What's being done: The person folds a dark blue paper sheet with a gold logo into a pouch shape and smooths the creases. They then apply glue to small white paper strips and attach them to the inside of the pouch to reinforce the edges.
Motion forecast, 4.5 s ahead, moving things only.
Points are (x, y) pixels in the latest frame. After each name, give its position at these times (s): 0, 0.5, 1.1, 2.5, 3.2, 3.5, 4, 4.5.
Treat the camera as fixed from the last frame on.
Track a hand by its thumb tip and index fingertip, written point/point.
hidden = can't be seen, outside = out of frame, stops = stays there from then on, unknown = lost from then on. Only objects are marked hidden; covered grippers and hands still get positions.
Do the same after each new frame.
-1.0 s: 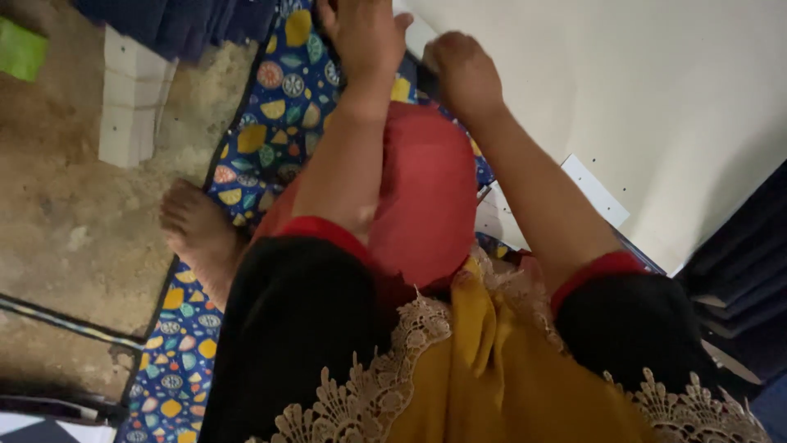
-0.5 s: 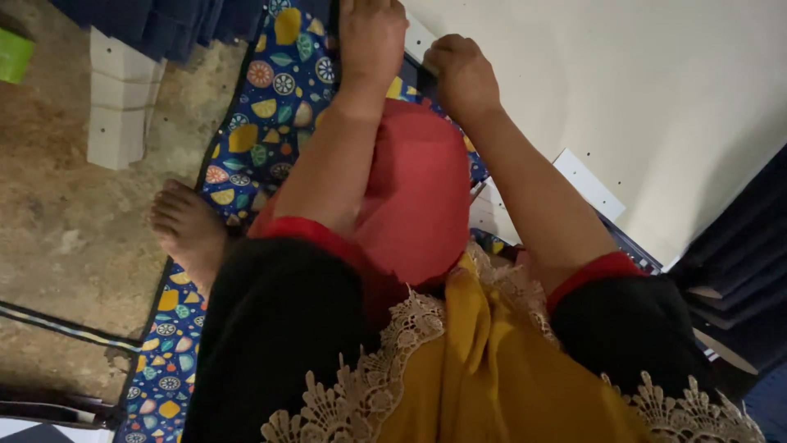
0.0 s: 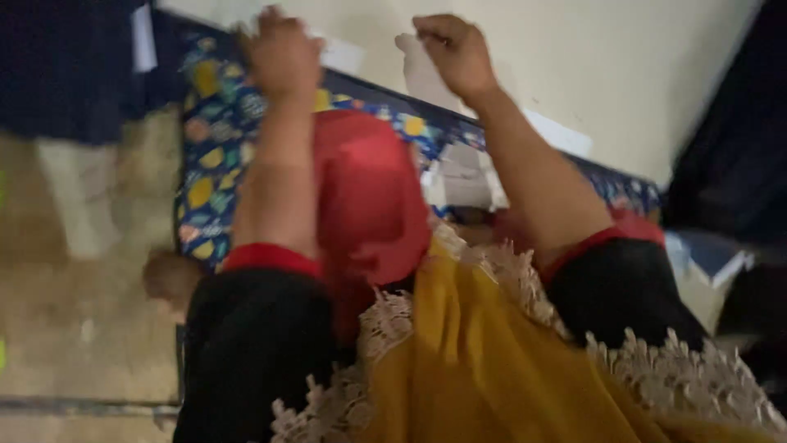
left hand: (322, 40)/(293, 28) (380, 48)/(380, 22) (496, 139)/(516, 112) (477, 142)/(509, 117) (478, 143)/(521, 125) (476, 141)/(521, 127) (480, 143)/(523, 126) (485, 146)/(523, 126)
right hand: (432, 40)/(422, 27) (609, 154)/(605, 141) (569, 159)/(559, 144) (561, 168)/(567, 145) (546, 151)/(542, 131) (564, 139)/(562, 138) (567, 149)/(561, 132) (535, 157)/(536, 133)

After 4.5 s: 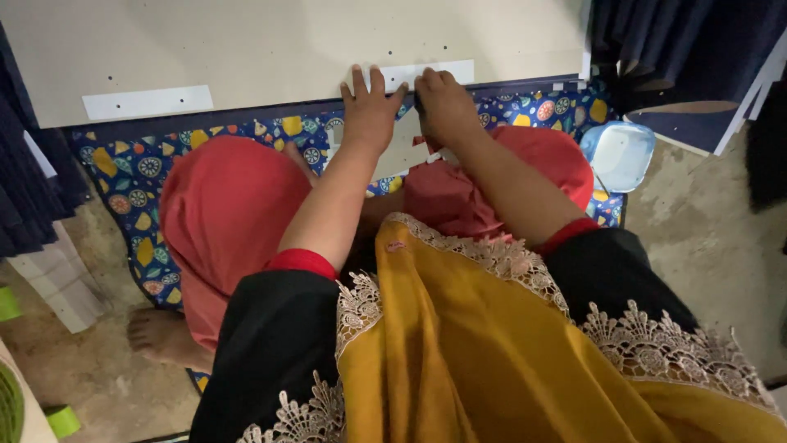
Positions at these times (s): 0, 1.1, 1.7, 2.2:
large beige paper sheet with white reinforcing strips: (301, 49) outside outside outside
left hand: (377, 120)/(404, 85) (404, 64)/(400, 19) (398, 1)/outside (371, 24)/outside
right hand: (429, 110)/(420, 85) (477, 55)/(485, 28) (439, 40)/(440, 3) (443, 40)/(452, 0)

